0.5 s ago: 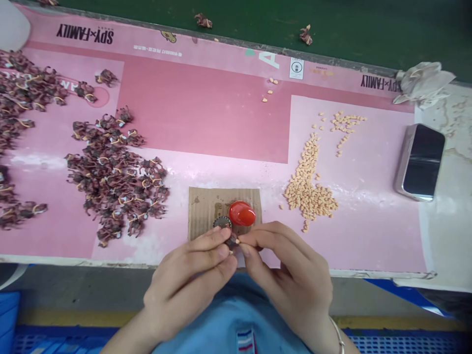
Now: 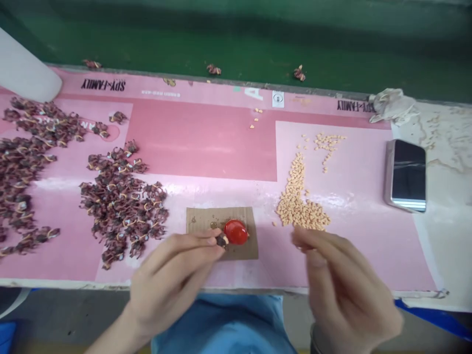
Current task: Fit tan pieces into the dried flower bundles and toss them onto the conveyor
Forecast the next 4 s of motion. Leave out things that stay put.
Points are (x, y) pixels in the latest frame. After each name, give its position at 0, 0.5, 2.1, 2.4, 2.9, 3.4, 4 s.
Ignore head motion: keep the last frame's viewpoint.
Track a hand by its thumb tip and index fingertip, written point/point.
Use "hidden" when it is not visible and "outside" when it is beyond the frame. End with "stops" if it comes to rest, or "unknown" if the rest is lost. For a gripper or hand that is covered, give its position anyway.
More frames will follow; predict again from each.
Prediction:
dark purple flower bundle: (221, 240) (180, 58) (258, 52) stops
dark purple flower bundle: (214, 70) (214, 70) hidden hidden hidden hidden (201, 250)
small tan piece: hidden hidden hidden (258, 272) (244, 269) (231, 267) (249, 235)
left hand: (204, 242)/(216, 251) (183, 63)/(183, 59) unknown
right hand: (304, 251)/(291, 236) (362, 238)/(353, 229) (328, 235)/(333, 242) (268, 267)/(287, 308) (242, 279)/(238, 292) (239, 264)/(246, 292) (255, 239)/(267, 257)

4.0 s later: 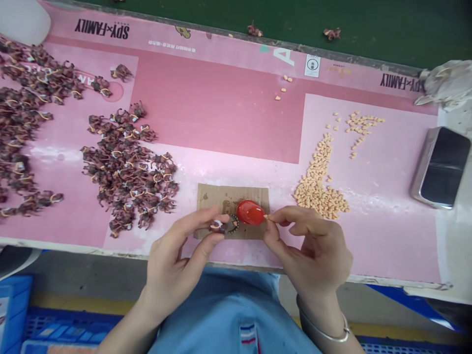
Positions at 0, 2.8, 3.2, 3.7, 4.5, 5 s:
dark purple flower bundle: (218, 226) outside stops
dark purple flower bundle: hidden (215, 13) (145, 30) hidden hidden (236, 293)
left hand: (211, 233)/(223, 215) (232, 2)/outside (185, 11)/(165, 15) (145, 151)/(150, 147) (206, 240)/(223, 245) (250, 258)/(237, 278)
right hand: (270, 221)/(286, 239) (385, 212)/(388, 215) (381, 215)/(376, 213) (355, 210)/(352, 210) (344, 208)/(354, 214) (260, 269)/(258, 289)

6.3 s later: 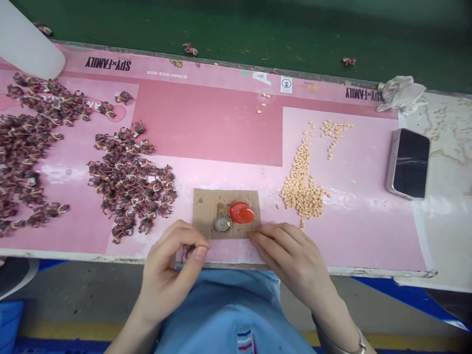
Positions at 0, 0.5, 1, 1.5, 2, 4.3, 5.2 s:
dark purple flower bundle: (189, 252) (218, 264) (220, 258) (213, 232) (225, 258) (327, 3) (327, 3)
small tan piece: (249, 235) (240, 264) (240, 249) (250, 212) (238, 239) hidden hidden
left hand: (202, 241)/(208, 253) (234, 251)/(231, 269) (231, 245)/(235, 259) (213, 238)/(213, 224) (216, 248)/(233, 223) (244, 24)/(242, 19) (158, 139)/(163, 141)
right hand: (261, 241)/(252, 240) (247, 261)/(239, 262) (244, 247)/(246, 260) (262, 213)/(260, 223) (254, 241)/(252, 251) (366, 216)/(356, 214) (339, 193)/(330, 204)

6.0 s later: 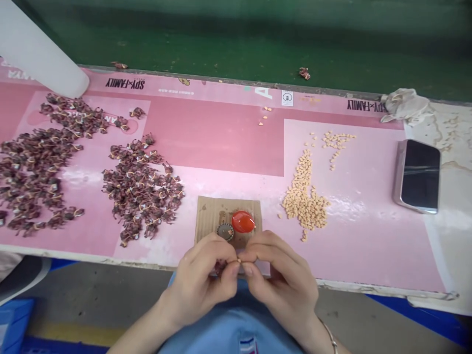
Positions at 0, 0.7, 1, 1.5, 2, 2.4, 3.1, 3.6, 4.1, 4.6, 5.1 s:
dark purple flower bundle: (219, 265) hidden hidden hidden hidden hidden (218, 244) (225, 254) (220, 249) (225, 148) (229, 60)
small tan piece: (239, 260) (267, 242) (274, 238) (259, 247) (236, 261) (235, 258) (253, 224) (245, 247) (221, 244) hidden hidden
left hand: (235, 254)/(232, 269) (179, 237)/(187, 236) unknown
right hand: (246, 254)/(241, 263) (286, 245)/(285, 250) (289, 243)/(284, 248) (276, 239)/(273, 245) (243, 258)/(239, 265) (243, 253)/(239, 263) (265, 223)/(259, 231) (255, 239)/(248, 250) (234, 260)/(218, 250) (327, 240)/(319, 239) (321, 246)/(300, 238)

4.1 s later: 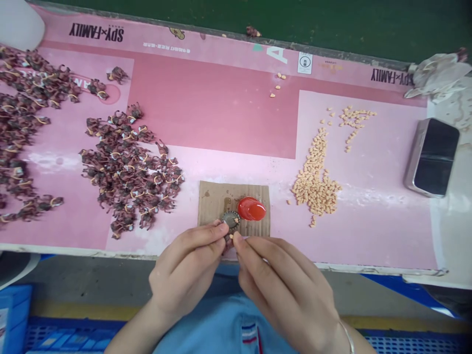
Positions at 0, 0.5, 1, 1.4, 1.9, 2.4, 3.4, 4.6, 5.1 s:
dark purple flower bundle: (228, 239) (212, 147) (194, 44) (396, 60) stops
dark purple flower bundle: (253, 31) (253, 31) (253, 31) (293, 46) (283, 28) outside stops
dark purple flower bundle: outside outside outside outside outside (161, 84) (222, 253) (217, 245) (205, 242)
small tan piece: hidden hidden hidden hidden hidden (318, 228) (246, 251) hidden hidden
left hand: (218, 239)/(229, 247) (200, 138)/(199, 134) (225, 5)/(219, 11) (290, 42)/(294, 38) outside (172, 87)/(156, 92) (235, 246)/(241, 264) (224, 244)/(233, 238) (209, 240)/(217, 228)
right hand: (247, 253)/(228, 242) (339, 226)/(333, 225) (332, 232)/(309, 224) (336, 228)/(309, 222) (349, 229)/(338, 228) (324, 227)/(326, 234) (257, 250)/(253, 259) (253, 250)/(250, 266) (246, 244)/(234, 242)

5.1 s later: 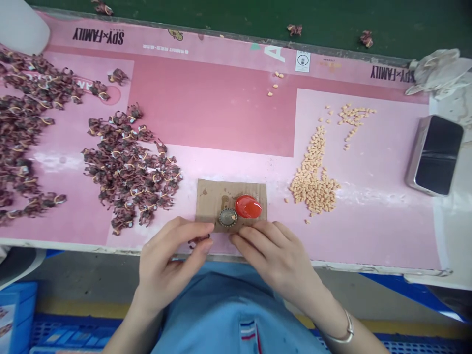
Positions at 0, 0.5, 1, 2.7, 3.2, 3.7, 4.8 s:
dark purple flower bundle: (295, 30) (295, 30) (295, 30) (295, 30) (361, 48) hidden hidden
dark purple flower bundle: (103, 9) (103, 9) (103, 9) (103, 9) (103, 9) outside (223, 235)
left hand: (204, 237)/(212, 225) (208, 236)/(222, 238) (177, 212)/(189, 206) (446, 200)/(403, 199) (400, 40)/(400, 25) (245, 9)/outside (237, 232)/(249, 243)
right hand: (241, 241)/(230, 240) (250, 242)/(237, 238) (257, 242)/(252, 255) (385, 200)/(354, 205) unknown

